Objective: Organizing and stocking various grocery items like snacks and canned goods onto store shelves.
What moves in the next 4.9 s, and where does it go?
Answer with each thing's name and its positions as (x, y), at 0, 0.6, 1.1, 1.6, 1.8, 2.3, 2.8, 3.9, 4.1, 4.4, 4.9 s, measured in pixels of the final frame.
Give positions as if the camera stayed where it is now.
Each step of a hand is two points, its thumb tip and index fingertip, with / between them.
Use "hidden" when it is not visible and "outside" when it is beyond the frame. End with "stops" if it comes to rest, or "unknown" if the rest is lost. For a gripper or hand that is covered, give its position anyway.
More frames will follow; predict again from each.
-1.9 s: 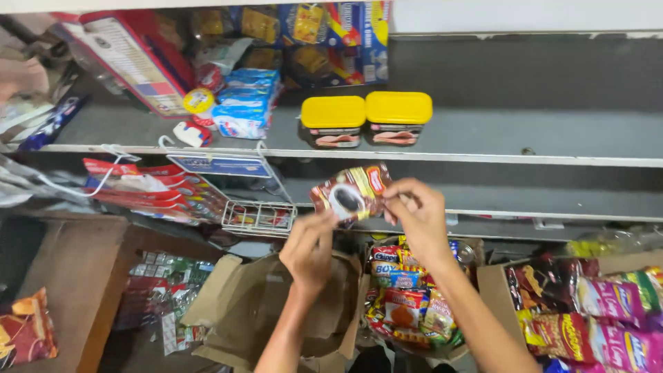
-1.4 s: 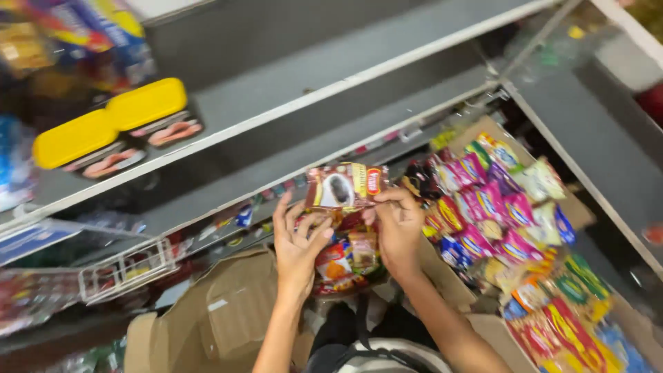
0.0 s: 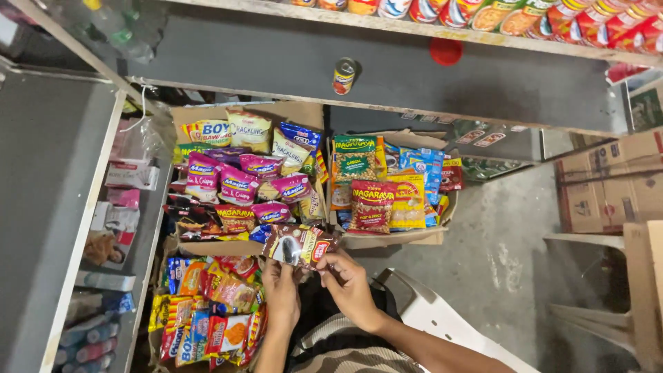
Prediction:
brown coffee sachet: (299, 247) (388, 184) (449, 181) (472, 170) (467, 165) (444, 172) (438, 182) (448, 183) (445, 180) (440, 185) (440, 190)
left hand: (292, 253)/(294, 245) (366, 184)/(367, 177) (440, 178)/(437, 175) (463, 165)/(455, 163) (471, 166)/(461, 167) (445, 164)/(440, 169) (436, 174)/(431, 178) (409, 207)/(416, 192) (408, 203)/(418, 183) (397, 208)/(394, 185) (366, 224)/(368, 215)
right hand: (322, 271)/(320, 265) (411, 198)/(418, 185) (466, 174)/(466, 178) (486, 165)/(480, 173) (481, 162)/(477, 171) (453, 167)/(448, 171) (448, 177)/(442, 182) (446, 191)/(447, 178) (448, 193)/(442, 175) (440, 198)/(435, 180) (426, 199)/(432, 180)

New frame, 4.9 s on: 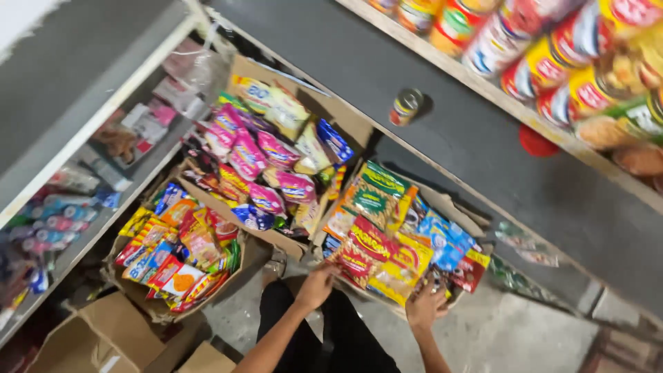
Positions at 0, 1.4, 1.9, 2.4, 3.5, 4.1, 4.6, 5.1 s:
left hand: (332, 274)/(340, 266) (253, 267)/(237, 248) unknown

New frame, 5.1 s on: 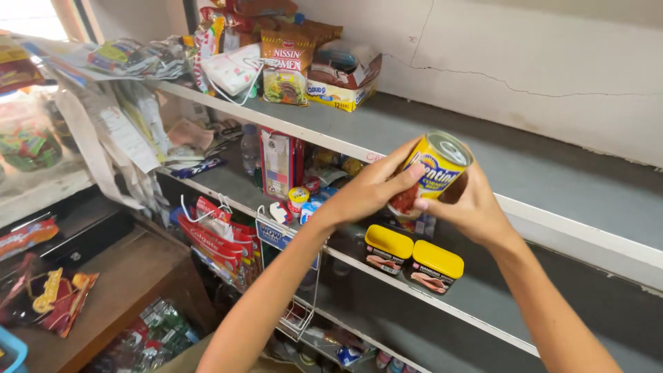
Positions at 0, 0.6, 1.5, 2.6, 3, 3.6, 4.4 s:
yellow Argentina corned beef can: (428, 178) (414, 103) (411, 80) (401, 78) (399, 75) (402, 81) hidden
left hand: (406, 145)/(426, 131) (413, 102)/(416, 76) (384, 97)/(391, 88) (389, 104)/(387, 106) (395, 102)/(389, 105) (382, 101)/(385, 99) (613, 251)/(618, 191)
right hand: (417, 200)/(434, 142) (412, 118)/(431, 70) (404, 94)/(434, 72) (398, 89)/(411, 62) (397, 94)/(409, 55) (436, 118)/(443, 97) (611, 270)/(650, 228)

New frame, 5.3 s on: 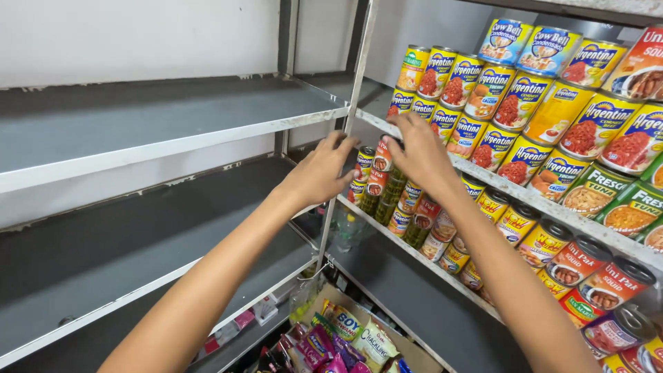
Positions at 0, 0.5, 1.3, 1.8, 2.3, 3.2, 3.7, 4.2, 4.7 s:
yellow Argentina corned beef can: (437, 73) (437, 73) (443, 64) (439, 64) (441, 54) (301, 139) outside hidden outside
left hand: (356, 173)/(358, 139) (431, 114)/(431, 87) (432, 98)/(429, 72) (433, 101)/(430, 80) (430, 99)/(425, 73) (310, 154)/(307, 136) outside outside outside
right hand: (387, 139)/(390, 120) (460, 21)/(457, 18) (456, 36)/(456, 32) (454, 38)/(454, 30) (457, 25)/(459, 21) (275, 87)/(272, 72) outside outside outside

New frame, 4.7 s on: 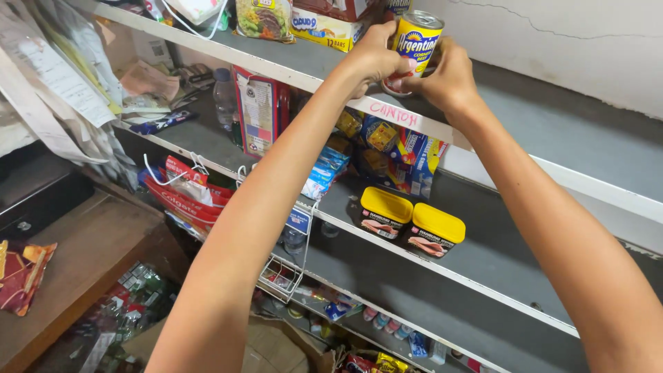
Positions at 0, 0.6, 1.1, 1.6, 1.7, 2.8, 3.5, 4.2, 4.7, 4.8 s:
yellow Argentina corned beef can: (412, 53) (399, 44) (395, 37) (392, 29) (392, 31) (392, 37) stops
left hand: (420, 65)/(421, 32) (395, 51)/(384, 20) (375, 52)/(378, 35) (369, 53)/(381, 44) (369, 53)/(379, 44) (492, 118)/(500, 90) outside/(644, 173) outside unknown
right hand: (398, 83)/(420, 48) (388, 67)/(399, 53) (399, 65)/(409, 54) (393, 60)/(410, 46) (393, 60)/(410, 49) (528, 139)/(537, 126) outside unknown

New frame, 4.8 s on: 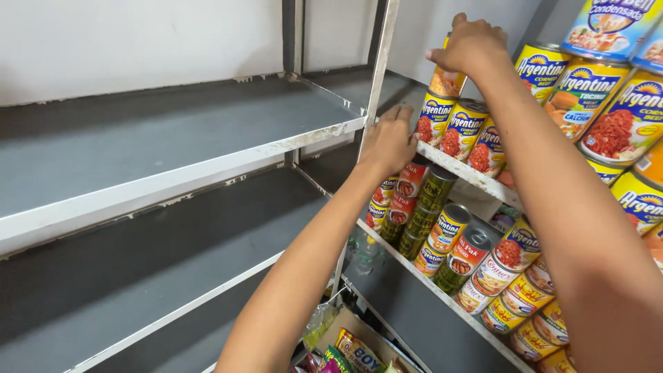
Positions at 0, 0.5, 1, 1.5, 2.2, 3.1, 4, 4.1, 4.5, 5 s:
small San Marino tuna can: (448, 70) (428, 50) (396, 103) (399, 106) (399, 106) hidden hidden hidden hidden hidden
yellow Argentina corned beef can: (435, 119) (435, 119) (435, 119) (435, 119) (426, 113) (30, 213) hidden hidden hidden hidden
left hand: (417, 138)/(412, 107) (346, 138)/(347, 105) (345, 165)/(342, 112) (348, 168)/(342, 113) (347, 167)/(341, 119) (71, 202)/(53, 176) unknown
right hand: (428, 52)/(462, 23) (427, 51)/(443, 44) (391, 97)/(399, 73) (423, 110)/(443, 86) (431, 109)/(434, 98) (65, 186)/(43, 135) unknown

